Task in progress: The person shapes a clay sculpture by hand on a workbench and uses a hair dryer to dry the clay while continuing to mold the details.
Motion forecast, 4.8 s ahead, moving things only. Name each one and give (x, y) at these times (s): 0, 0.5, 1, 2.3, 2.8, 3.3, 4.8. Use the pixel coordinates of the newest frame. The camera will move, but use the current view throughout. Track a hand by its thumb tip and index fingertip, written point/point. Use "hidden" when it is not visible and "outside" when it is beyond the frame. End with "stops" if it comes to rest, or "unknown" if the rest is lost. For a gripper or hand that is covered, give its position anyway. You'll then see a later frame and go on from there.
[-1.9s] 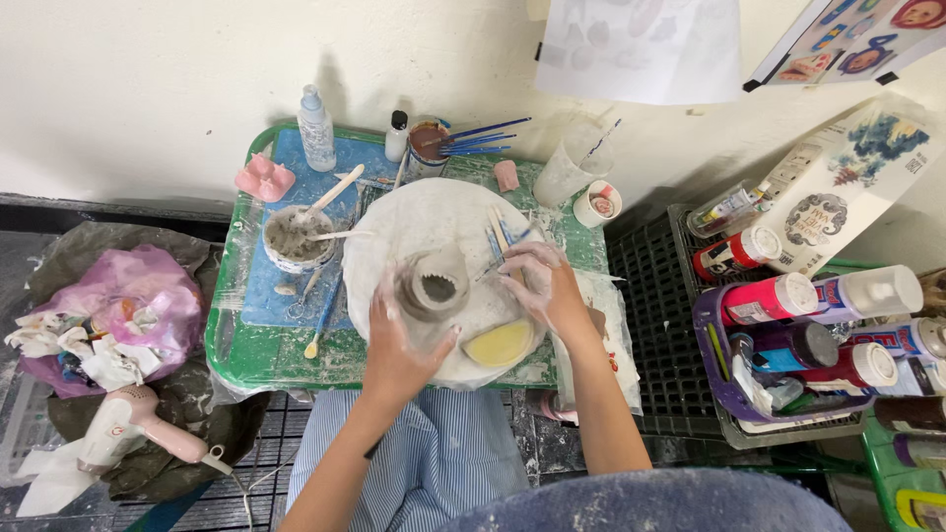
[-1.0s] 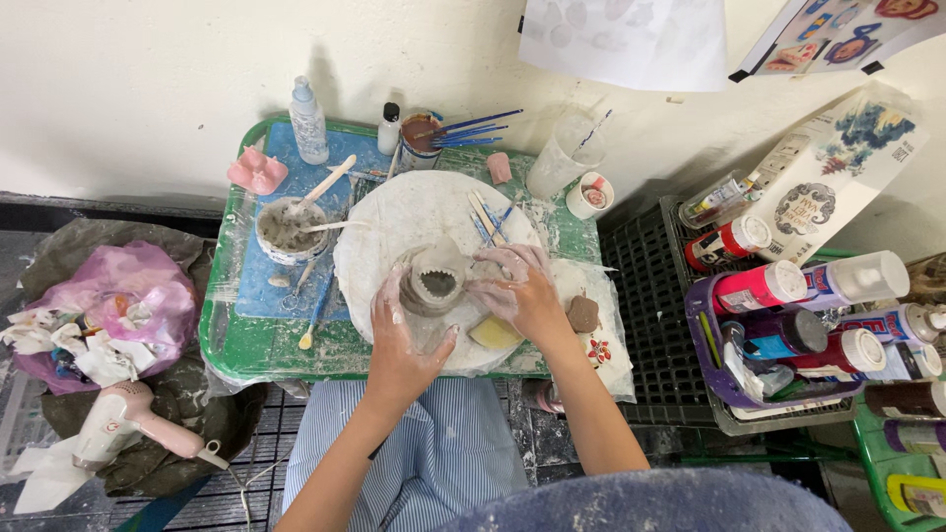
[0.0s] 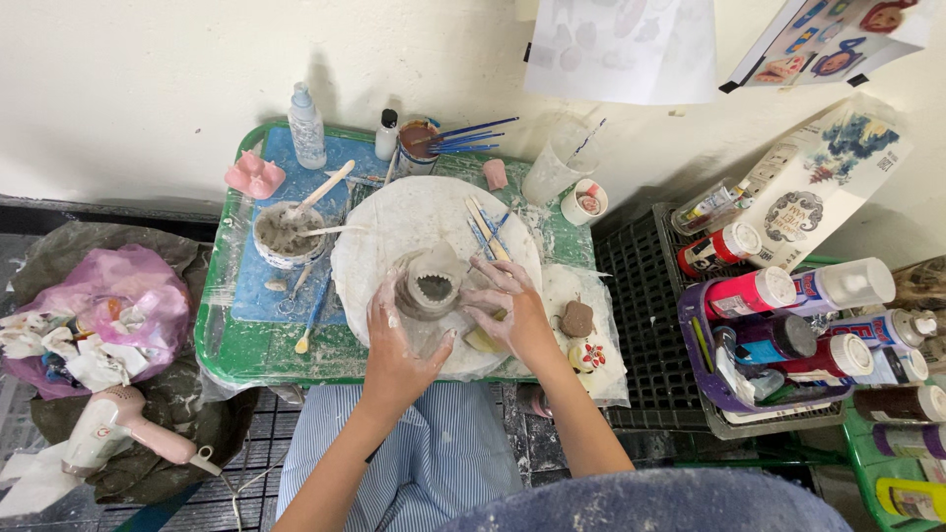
thin blue detail brush: (495, 229) (495, 229) (495, 229) (495, 229) (495, 229) (495, 261) (498, 251)
left hand: (451, 336)/(395, 275) (448, 337)/(389, 276) (448, 336)/(386, 274) (442, 306)/(368, 244) (442, 304)/(369, 244) (441, 304)/(371, 244) (445, 307)/(374, 250)
right hand: (472, 315)/(466, 299) (474, 298)/(475, 286) (474, 312)/(464, 297) (467, 294)/(465, 284) (460, 288)/(472, 262) (480, 272)/(484, 256) (487, 291)/(487, 281)

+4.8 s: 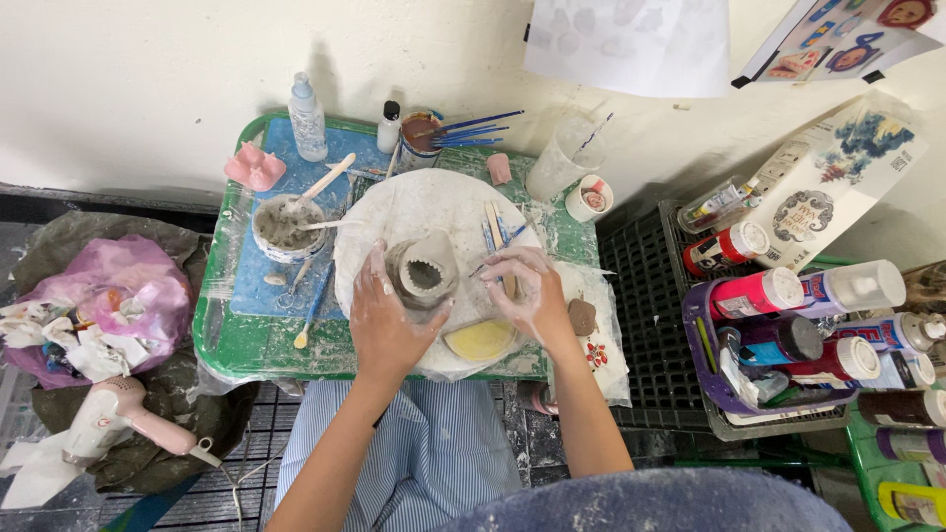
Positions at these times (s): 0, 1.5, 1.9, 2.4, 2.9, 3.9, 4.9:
thin blue detail brush: (504, 247) (491, 232) stops
small gray clay lump: hidden (404, 368) (454, 358) (474, 353) (432, 368) (344, 324) (403, 342)
left hand: (448, 303)/(377, 244) (402, 373)/(400, 360) (411, 362)/(401, 340) (420, 346)/(404, 338) (430, 386)/(421, 361) (345, 334)/(319, 311) (399, 349)/(393, 346)
right hand: (491, 287)/(491, 277) (412, 377)/(413, 357) (455, 361)/(460, 351) (475, 351)/(479, 340) (441, 368)/(438, 355) (502, 289)/(503, 282) (422, 350)/(424, 341)

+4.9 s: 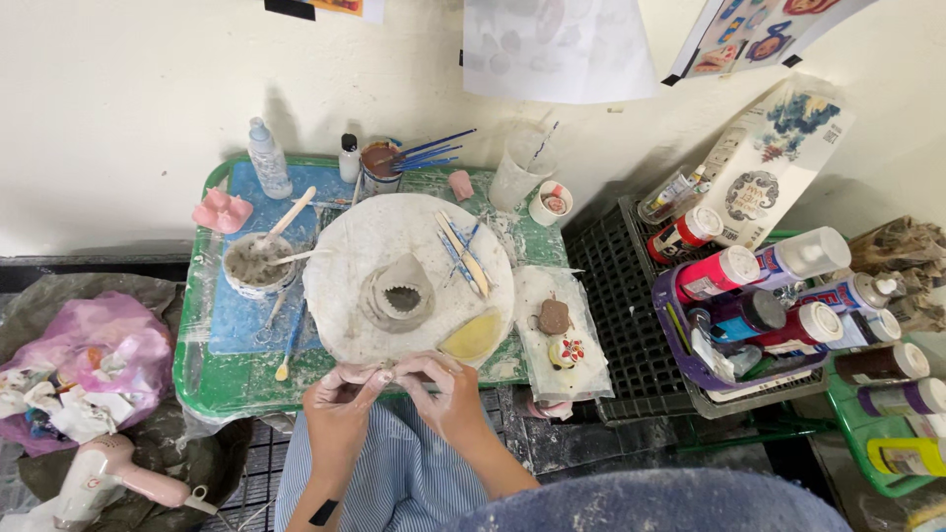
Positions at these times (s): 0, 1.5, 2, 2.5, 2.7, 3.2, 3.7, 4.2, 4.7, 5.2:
small gray clay lump: (384, 371) (396, 381) (362, 388) hidden hidden hidden hidden hidden (370, 395) hidden
left hand: (382, 377)/(377, 376) (381, 393)/(376, 377) (333, 390)/(331, 380) (287, 367)/(280, 342) (355, 379)/(346, 350) (406, 355)/(380, 324) (378, 374)/(368, 341) (275, 340)/(264, 328) (372, 394)/(355, 404) (367, 366)/(357, 348)
right hand: (403, 376)/(404, 367) (415, 390)/(411, 371) (385, 400)/(379, 380) (485, 372)/(479, 362) (506, 366)/(497, 351) (467, 335)/(463, 325) (462, 335)/(462, 327) (400, 358)/(407, 348) (380, 407)/(375, 386) (508, 283)/(497, 282)

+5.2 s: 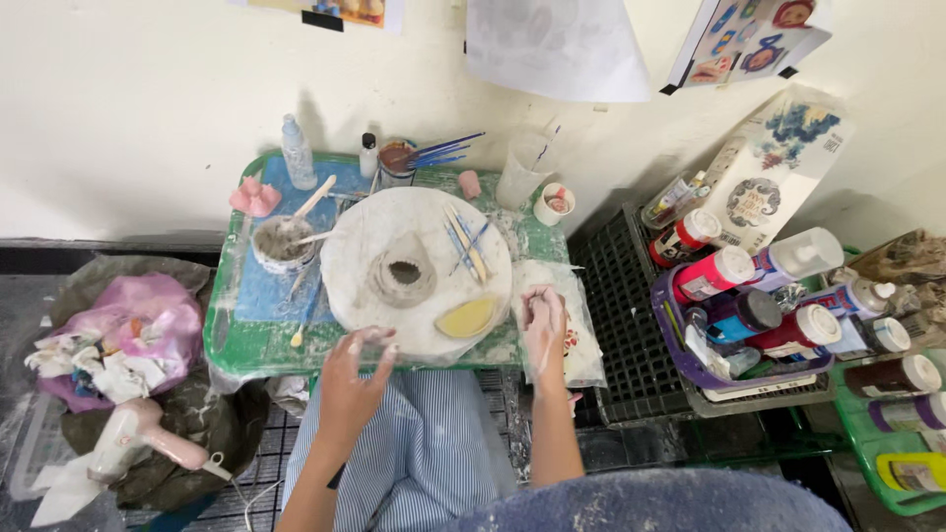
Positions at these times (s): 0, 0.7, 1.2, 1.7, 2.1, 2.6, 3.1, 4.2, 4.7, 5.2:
gray clay sculpture with toothed opening: (402, 272) (416, 264) stops
round white turntable: (417, 273) (442, 265) (443, 278) (439, 280) (439, 280) (439, 280) (439, 280) (447, 285) (440, 281) (440, 281)
yellow half-round sponge: (467, 318) (467, 318) (467, 318) (467, 318) (432, 322) (425, 297) (508, 214) (464, 193) (444, 177) (444, 177)
left hand: (392, 352)/(385, 335) (422, 311)/(383, 238) (415, 299)/(371, 231) (396, 310)/(368, 259) (419, 357)/(408, 313) (403, 343)/(386, 307) (383, 325)/(374, 303) (379, 311)/(370, 287) (393, 301)/(382, 286) (410, 287)/(380, 254)
right hand: (533, 293)/(522, 290) (477, 267)/(468, 248) (455, 286)/(450, 240) (481, 269)/(478, 238) (490, 258)/(488, 237) (448, 331)/(443, 313) (521, 247)/(529, 233) (482, 263)/(483, 252) (462, 277)/(456, 255) (458, 278)/(455, 249)

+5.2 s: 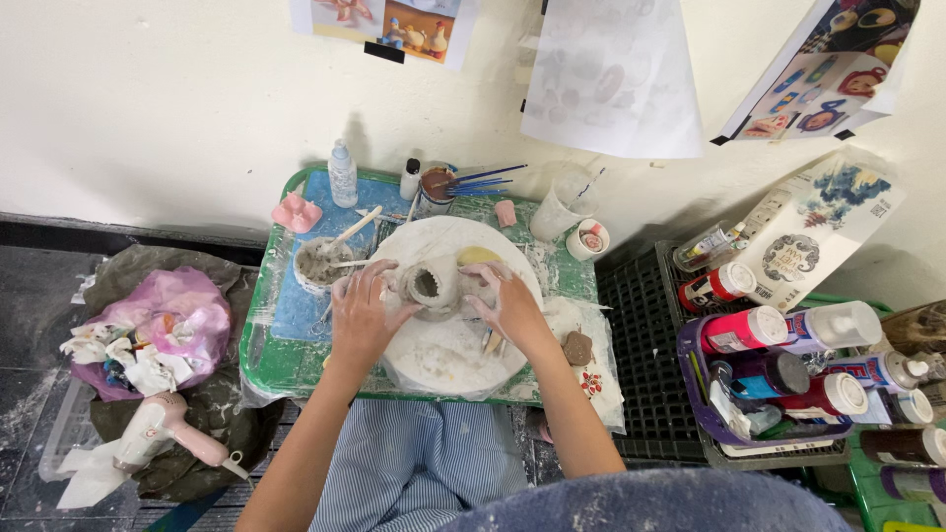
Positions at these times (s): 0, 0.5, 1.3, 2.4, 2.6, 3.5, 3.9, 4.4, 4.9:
gray clay sculpture with toothed opening: (432, 287) (434, 278) (431, 298) (430, 301) (436, 407) stops
round white turntable: (451, 304) (449, 306) (448, 310) (457, 418) stops
white and pink hair dryer: (154, 420) (154, 420) (154, 420) (154, 420) (154, 420) (345, 312) (381, 341) (363, 351) (401, 377)
left hand: (418, 309)/(389, 275) (394, 306)/(379, 286) (398, 320)/(387, 304) (402, 325)/(387, 305) (398, 329)/(382, 309) (325, 362)/(321, 359) (372, 370)/(367, 378) (334, 372)/(336, 369) (396, 451)/(383, 391)
right hand: (466, 302)/(464, 273) (445, 305)/(471, 240) (428, 320)/(458, 264) (433, 325)/(480, 266) (444, 324)/(482, 262) (354, 378)/(356, 350) (367, 382)/(392, 344) (349, 390)/(367, 374) (400, 441)/(416, 405)

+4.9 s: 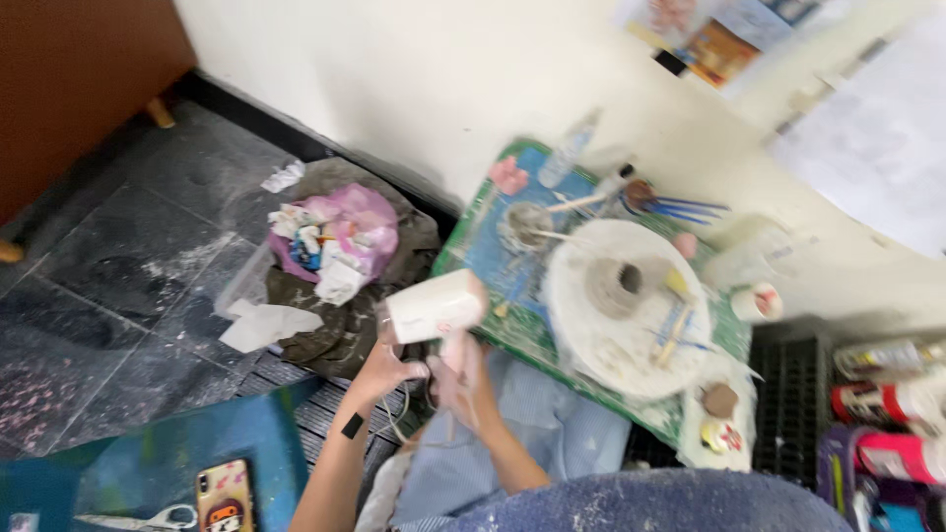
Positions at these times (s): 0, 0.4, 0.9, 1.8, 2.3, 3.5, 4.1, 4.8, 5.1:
white and pink hair dryer: (436, 309) (566, 364) (539, 365) (480, 373) (485, 359) (503, 363) (549, 411) (554, 418) (553, 424)
left hand: (430, 367)/(420, 315) (435, 380)/(412, 366) (404, 370)/(401, 355) (482, 390)/(446, 317) (503, 398)/(450, 306) (527, 416)/(488, 321) (517, 432)/(528, 313) (511, 437)/(551, 331) (514, 443)/(553, 334)
right hand: (435, 358)/(452, 327) (528, 399)/(543, 380) (515, 402)/(528, 387) (489, 423)/(498, 401) (477, 430)/(491, 384) (486, 410)/(478, 402) (518, 481)/(482, 465) (493, 494)/(478, 473) (496, 489)/(480, 471)

